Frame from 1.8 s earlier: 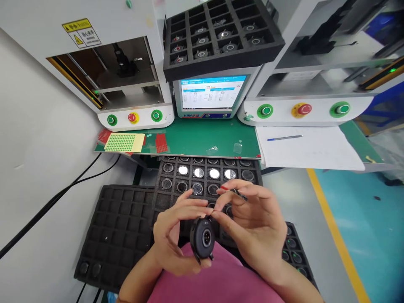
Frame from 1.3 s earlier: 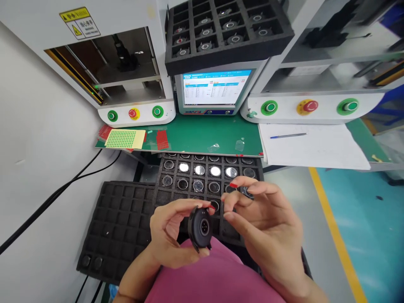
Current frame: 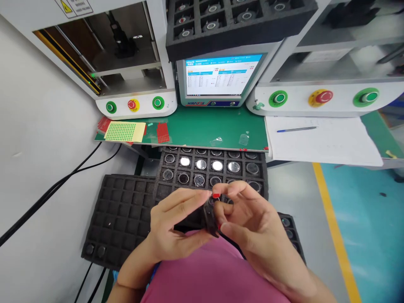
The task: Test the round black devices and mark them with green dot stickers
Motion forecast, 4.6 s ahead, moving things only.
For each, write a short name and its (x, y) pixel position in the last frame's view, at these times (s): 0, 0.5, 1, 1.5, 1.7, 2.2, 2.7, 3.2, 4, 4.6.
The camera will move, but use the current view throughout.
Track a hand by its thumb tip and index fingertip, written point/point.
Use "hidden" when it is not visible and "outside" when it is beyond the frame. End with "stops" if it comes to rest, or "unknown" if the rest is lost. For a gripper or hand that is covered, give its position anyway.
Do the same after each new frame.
round black smartwatch body: (211, 218) (211, 221) (211, 224) (195, 193) (194, 199) (204, 205) (214, 212) (219, 214) (208, 231) (210, 234)
small red sticker: (216, 195) (215, 196) (220, 185) (224, 175) (209, 177) (189, 179) (197, 190) (198, 196) (213, 188) (213, 185)
left hand: (216, 235)/(211, 195) (216, 236)/(213, 197) (217, 239)/(214, 200) (186, 188)/(205, 187) (190, 189)/(199, 199) (206, 207)/(215, 209) (215, 215)/(225, 207) (217, 218)/(229, 208) (189, 196)/(209, 223) (195, 204)/(207, 224)
right hand: (218, 225)/(231, 200) (215, 223)/(227, 200) (212, 221)/(221, 197) (239, 189)/(240, 179) (223, 194)/(226, 184) (206, 200)/(211, 187) (213, 202)/(220, 195) (216, 197)/(214, 199) (214, 249)/(249, 213) (206, 251)/(246, 205)

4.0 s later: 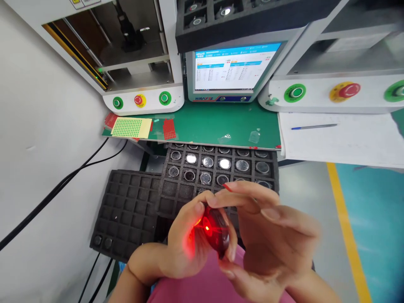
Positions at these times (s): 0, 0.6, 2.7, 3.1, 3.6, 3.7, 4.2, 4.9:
round black smartwatch body: (216, 230) (217, 232) (198, 168) stops
round black smartwatch body: (108, 242) (108, 242) (108, 242) (104, 251) (104, 247) (104, 246) (144, 205) (192, 185)
small red sticker: (228, 187) (227, 184) hidden hidden hidden hidden (202, 193) (254, 146)
left hand: (200, 194)/(221, 223) (206, 203)/(219, 224) (162, 186)/(160, 182) (110, 245)/(106, 244) (112, 240)/(108, 240) (111, 239)/(107, 240) (135, 198)/(151, 194) (184, 181)/(194, 179)
right hand: (228, 252)/(275, 217) (218, 252)/(269, 207) unknown

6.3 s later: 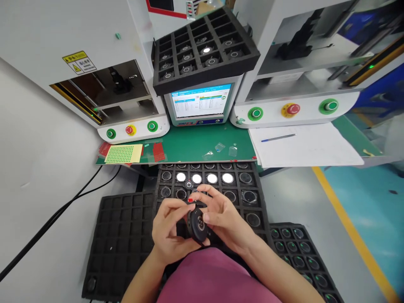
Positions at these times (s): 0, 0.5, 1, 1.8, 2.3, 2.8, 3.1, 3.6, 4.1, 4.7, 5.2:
round black smartwatch body: (198, 225) (205, 229) (211, 235) (199, 222) (203, 225) (204, 227) (204, 224) (198, 206) (199, 214) (210, 218) (196, 224)
small red sticker: (191, 200) (206, 204) (215, 207) hidden hidden hidden hidden (195, 200) (205, 213) (199, 212) (194, 211)
left hand: (206, 237)/(193, 204) (213, 255)/(205, 210) (220, 264)/(208, 215) (211, 248)/(202, 205) (211, 246)/(203, 206) (214, 250)/(207, 208) (213, 249)/(205, 205) (192, 204)/(209, 205) (203, 215)/(212, 221) (215, 226)/(225, 210) (192, 207)/(205, 232)
right hand: (202, 218)/(200, 191) (209, 204)/(226, 195) (214, 206)/(239, 189) (222, 206)/(241, 207) (209, 230)/(222, 215) (208, 230)/(222, 217) (207, 226)/(215, 206) (229, 193)/(218, 192) (206, 210)/(197, 203) (215, 213)/(206, 215) (204, 253)/(215, 202)

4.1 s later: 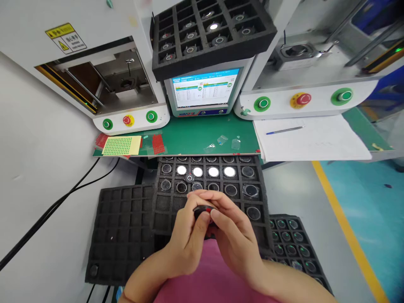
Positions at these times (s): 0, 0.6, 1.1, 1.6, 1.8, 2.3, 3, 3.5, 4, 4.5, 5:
round black smartwatch body: (189, 178) (189, 178) (189, 178) (189, 178) (189, 178) (189, 178) (189, 178) (188, 177) (215, 194) (222, 217) (218, 225)
round black smartwatch body: (205, 212) (218, 217) (205, 225) (203, 240) (204, 248) (212, 249) (231, 210) (220, 179) stops
small red sticker: (209, 210) (203, 209) (198, 208) hidden hidden hidden (227, 196) hidden hidden hidden hidden
left hand: (207, 212)/(216, 217) (220, 224)/(232, 207) (196, 204)/(210, 231) (190, 212)/(208, 241) (193, 215)/(217, 231) (201, 218)/(224, 229) (197, 188)/(220, 195) (191, 180)/(188, 178) (214, 198)/(213, 196) (222, 218)/(219, 213) (212, 216)/(222, 220)
right hand: (210, 207)/(201, 199) (221, 210)/(212, 213) (210, 256)/(225, 200) (201, 269)/(226, 208) (203, 277)/(220, 225) (210, 273)/(218, 257) (223, 211)/(239, 204) (219, 184)/(216, 177) (226, 193)/(211, 185) (226, 247)/(226, 195) (219, 254)/(246, 199)

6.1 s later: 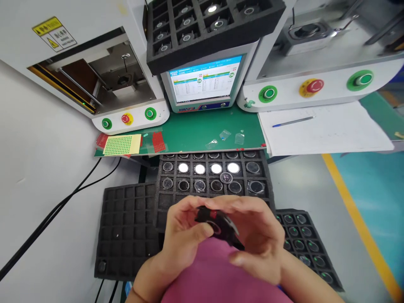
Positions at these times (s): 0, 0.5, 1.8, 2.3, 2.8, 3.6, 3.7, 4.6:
round black smartwatch body: (218, 226) (214, 230) (220, 227) (211, 225) (211, 219) (250, 227) (271, 220) (302, 226)
round black smartwatch body: (226, 178) (226, 178) (226, 178) (226, 178) (226, 178) (226, 178) (226, 178) (245, 205)
left hand: (213, 226)/(208, 214) (217, 231)/(222, 221) (223, 235)/(227, 222) (217, 231)/(222, 212) (206, 206)/(214, 211) (237, 214)/(253, 224) (244, 199)/(249, 205) (260, 200)/(260, 195)
right hand: (237, 258)/(233, 208) (228, 229)/(222, 224) (226, 222)/(230, 188) (226, 227)/(232, 204) (212, 240)/(239, 203) (250, 241)/(275, 222) (264, 228)/(294, 217) (287, 236)/(327, 227)

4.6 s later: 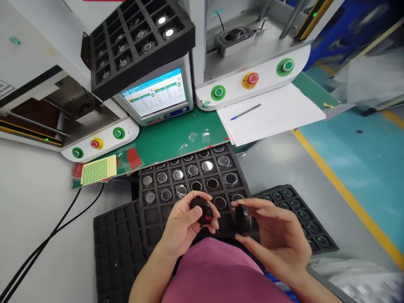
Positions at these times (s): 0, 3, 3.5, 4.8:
round black smartwatch body: (242, 220) (222, 36) (226, 35) hidden
round black smartwatch body: (201, 211) (158, 136) (158, 135) (77, 115)
round black smartwatch body: (234, 35) (234, 35) (234, 35) (182, 130)
left hand: (203, 207)/(209, 200) (152, 140)/(153, 135) (158, 139)/(161, 133) (81, 116)/(76, 112)
right hand: (238, 231)/(258, 216) (220, 22)/(221, 20) (222, 27)/(221, 27) (183, 133)/(179, 130)

